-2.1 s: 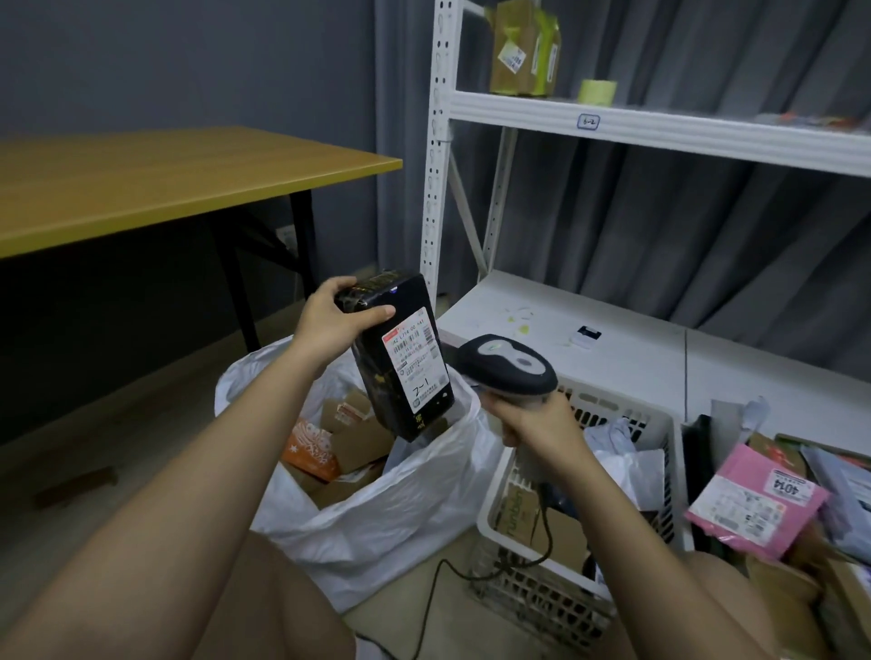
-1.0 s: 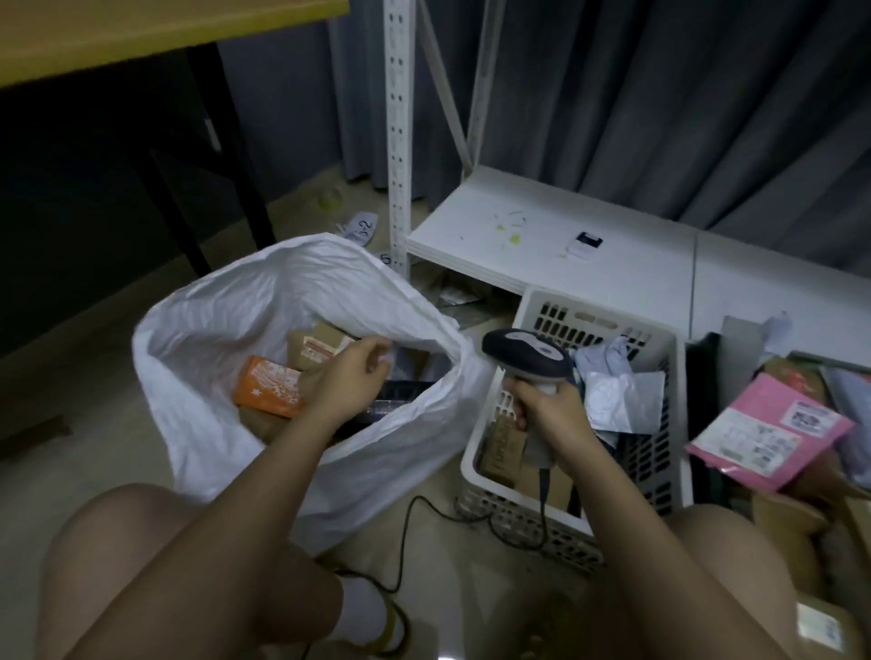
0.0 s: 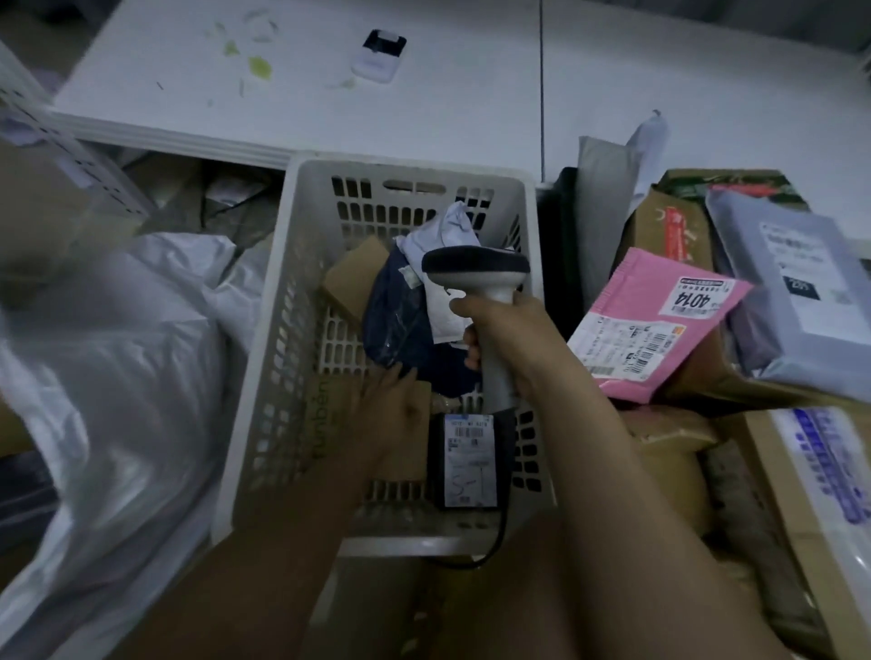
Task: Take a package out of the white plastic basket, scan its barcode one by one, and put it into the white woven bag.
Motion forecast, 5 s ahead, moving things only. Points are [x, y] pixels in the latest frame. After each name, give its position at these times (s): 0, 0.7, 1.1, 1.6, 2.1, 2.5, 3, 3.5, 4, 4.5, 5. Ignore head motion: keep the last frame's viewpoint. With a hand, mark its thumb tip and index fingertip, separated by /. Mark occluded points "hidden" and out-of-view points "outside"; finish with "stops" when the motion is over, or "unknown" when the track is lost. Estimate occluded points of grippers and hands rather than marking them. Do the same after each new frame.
handheld barcode scanner: [478, 272] [467, 268] [473, 294] [279, 334] outside outside outside hidden hidden outside [195, 464]
yellow-taped cardboard box: [406, 435] [402, 459] [349, 366] [89, 361] outside outside outside outside outside outside outside
left hand: [418, 400]/[405, 359] [430, 422]/[398, 389] [313, 359]/[270, 323] unknown
right hand: [451, 305]/[460, 313] [441, 302]/[450, 311] [432, 326]/[444, 333] [88, 426]/[229, 336] unknown

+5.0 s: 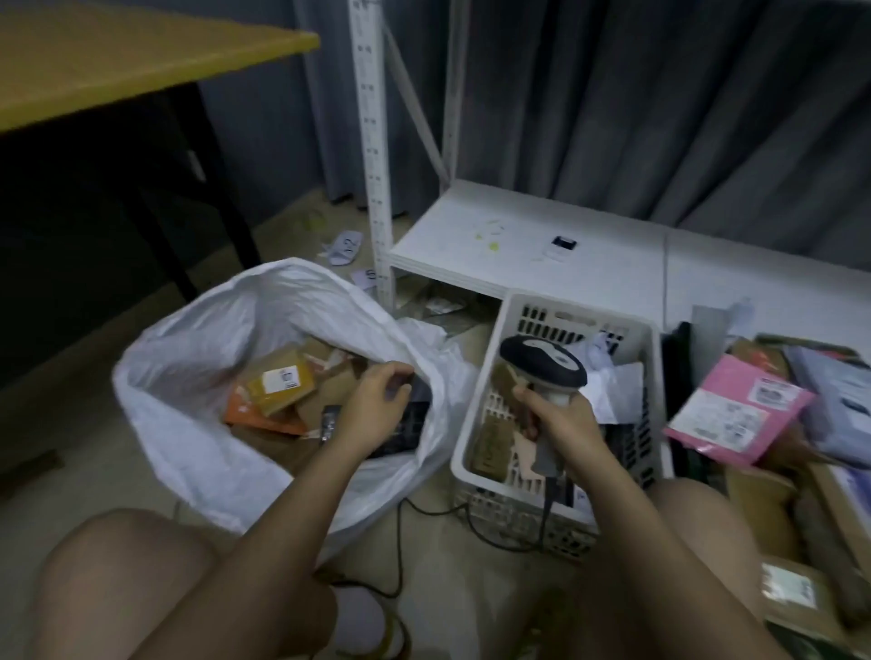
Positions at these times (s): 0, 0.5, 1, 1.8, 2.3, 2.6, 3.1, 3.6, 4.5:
handheld barcode scanner: [543, 367] [637, 364] [618, 356] [587, 366] [544, 366] [539, 368] [515, 347] [487, 321] [437, 360]
cardboard box marked 2490: [493, 446] [504, 443] [481, 457] [515, 380] [464, 388] [443, 389] [412, 352] [400, 364] [354, 346]
left hand: [404, 384]/[413, 371] [547, 420]/[538, 413] [516, 452]/[499, 433] [498, 414]/[487, 347] [464, 405]/[450, 353] [393, 374]/[410, 380] [401, 392]/[355, 369] [359, 377]/[348, 356] [331, 356]/[313, 331]
right hand: [516, 390]/[532, 407] [613, 381]/[626, 388] [599, 374]/[610, 378] [560, 353]/[557, 365] [494, 372]/[517, 369] [494, 380]/[517, 369] [458, 353]/[477, 350] [451, 337]/[469, 331] [412, 387]/[430, 403]

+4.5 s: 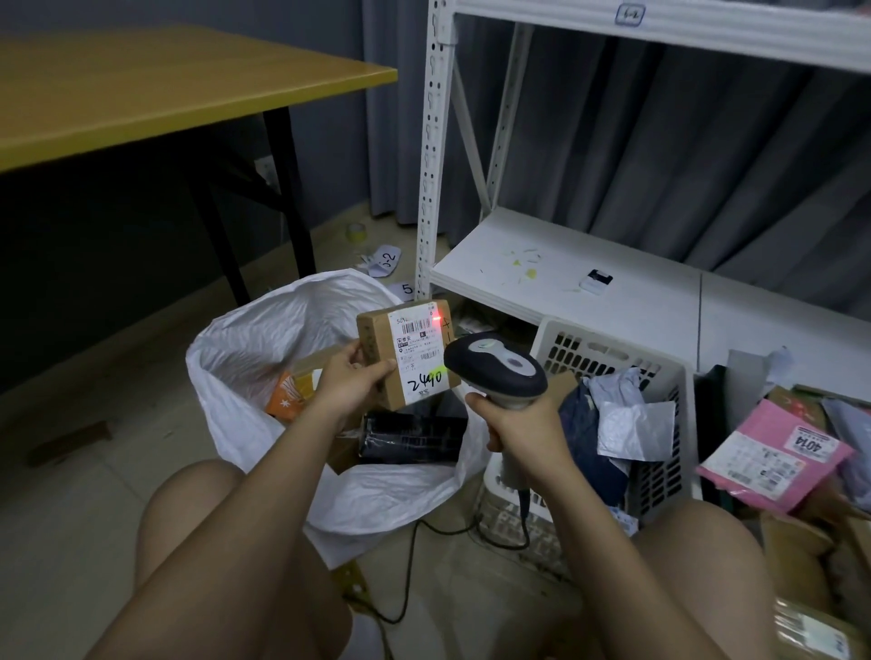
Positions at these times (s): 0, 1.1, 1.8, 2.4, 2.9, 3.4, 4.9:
handheld barcode scanner: [497, 372] [424, 313] [453, 324] [463, 369] [512, 317] [580, 342] [686, 395]
cardboard box marked 2490: [411, 352] [322, 305] [376, 342] [377, 387] [373, 398] [381, 409] [381, 409]
dark blue mailer bag: [588, 442] [588, 442] [588, 442] [588, 442] [588, 442] hidden [602, 405]
white woven bag: [338, 415] [338, 415] [338, 415] [344, 445] [335, 433] [344, 423] [344, 423]
left hand: [391, 360]/[374, 335] [314, 323]/[283, 297] [360, 344]/[366, 317] [366, 403]/[368, 386] [390, 391]/[385, 384] [451, 362]/[457, 346] [590, 377]/[589, 381]
right hand: [470, 394]/[488, 410] [406, 334]/[418, 329] [437, 345]/[446, 342] [455, 393]/[480, 373] [483, 342]/[499, 340] [543, 361]/[557, 359] [663, 406]/[674, 404]

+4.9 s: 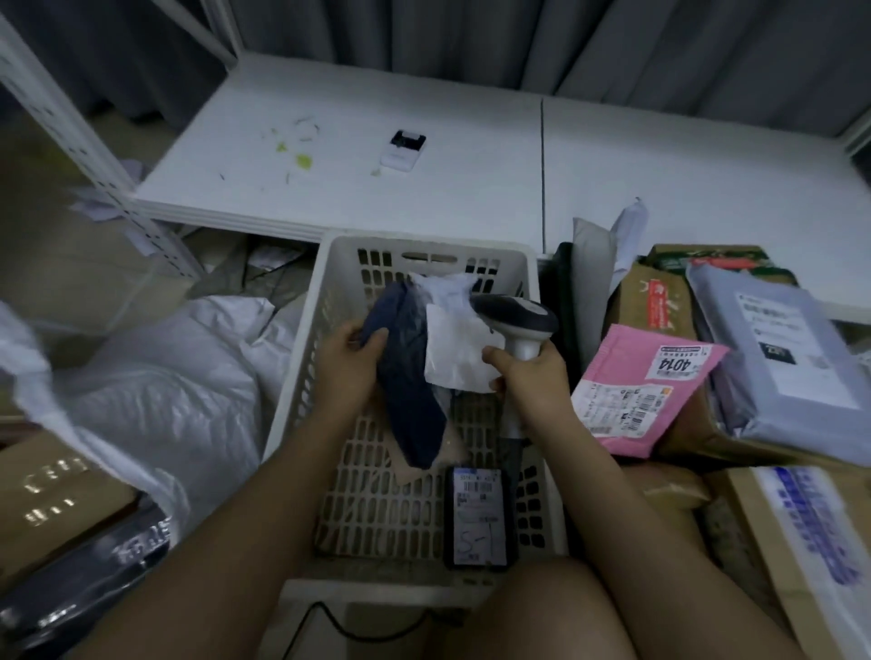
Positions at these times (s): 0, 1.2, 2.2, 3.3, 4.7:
handheld barcode scanner: [514, 321] [48, 432] outside outside [78, 347]
dark blue mailer bag: [406, 370] outside outside outside outside
white woven bag: [116, 449] [116, 449] [116, 449] [116, 449] [129, 474]
right hand: [485, 350]/[503, 336] outside/[99, 414] outside outside [24, 421]/[95, 369]

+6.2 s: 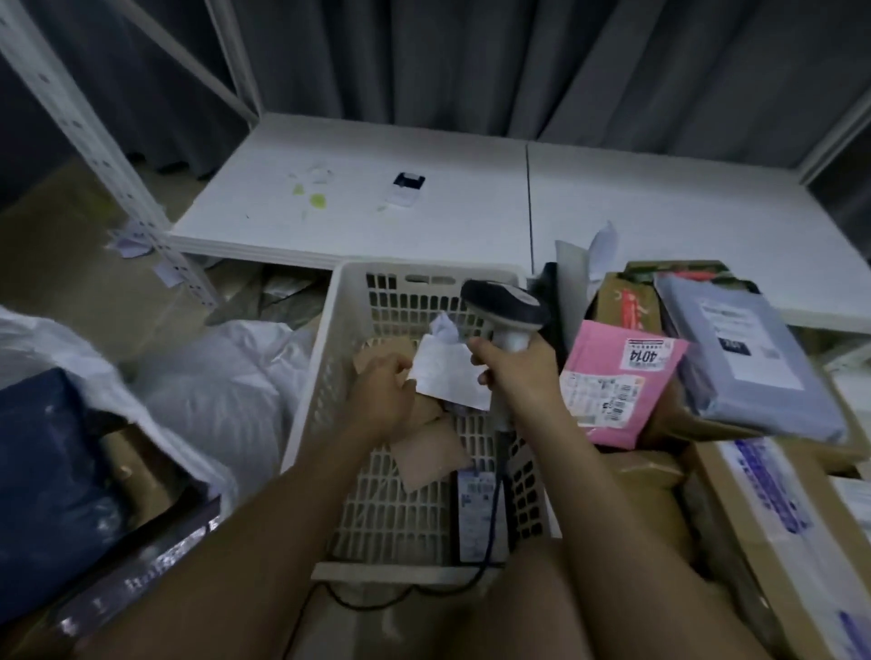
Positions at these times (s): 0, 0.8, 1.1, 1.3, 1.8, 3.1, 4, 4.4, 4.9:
handheld barcode scanner: [506, 309] [497, 319] [505, 307] [496, 299] [367, 334] [136, 382] [167, 266] [213, 276] [255, 320]
small white padded mailer: [449, 373] [450, 363] [426, 332] [399, 323] [244, 352] outside [180, 348] [171, 382] [194, 412]
white woven bag: [122, 456] [122, 456] [122, 456] [122, 456] [122, 456] [133, 478] [111, 516] [105, 515] [127, 472]
left hand: [409, 377]/[408, 369] [437, 366]/[439, 362] [403, 340]/[406, 322] [359, 344]/[367, 318] [63, 379]/[81, 367] outside [70, 364]/[76, 354] [111, 438]/[116, 421] [127, 440]/[144, 416]
right hand: [471, 340]/[483, 341] [470, 334]/[481, 335] [470, 324]/[488, 315] [455, 318]/[481, 302] [312, 387]/[337, 369] [88, 449]/[138, 433] [135, 318]/[169, 291] [175, 326]/[218, 308] [212, 359]/[230, 358]

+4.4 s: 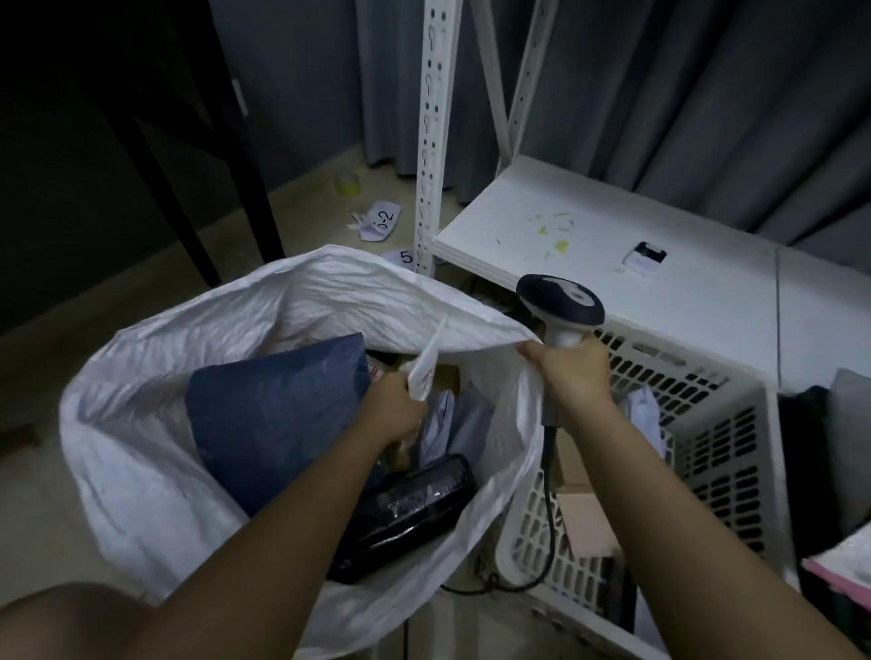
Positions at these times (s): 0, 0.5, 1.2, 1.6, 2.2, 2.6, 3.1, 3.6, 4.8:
handheld barcode scanner: [561, 306] [622, 363] [805, 439] [717, 429] [736, 422] outside [739, 367] [615, 349] [623, 482]
small white padded mailer: [425, 365] [445, 399] [422, 435] stops
plain brown cardboard box: [570, 460] [570, 460] [570, 460] [576, 435] [613, 403] [722, 368] [537, 350] [446, 363] [401, 301]
white woven bag: [299, 442] [325, 416] stops
left hand: [418, 402]/[415, 387] [449, 413]/[455, 396] [639, 466]/[622, 450] [616, 470]/[565, 432] [671, 436]/[589, 399] [713, 395]/[690, 350] [526, 420]/[467, 356] [391, 363]/[389, 350] [369, 314]/[337, 275]
right hand: [519, 337]/[543, 331] [570, 381]/[579, 385] [760, 452]/[771, 465] [691, 433]/[692, 441] [703, 429]/[707, 435] [818, 407]/[808, 391] [647, 405]/[679, 366] [537, 401]/[578, 352] [541, 535]/[601, 548]

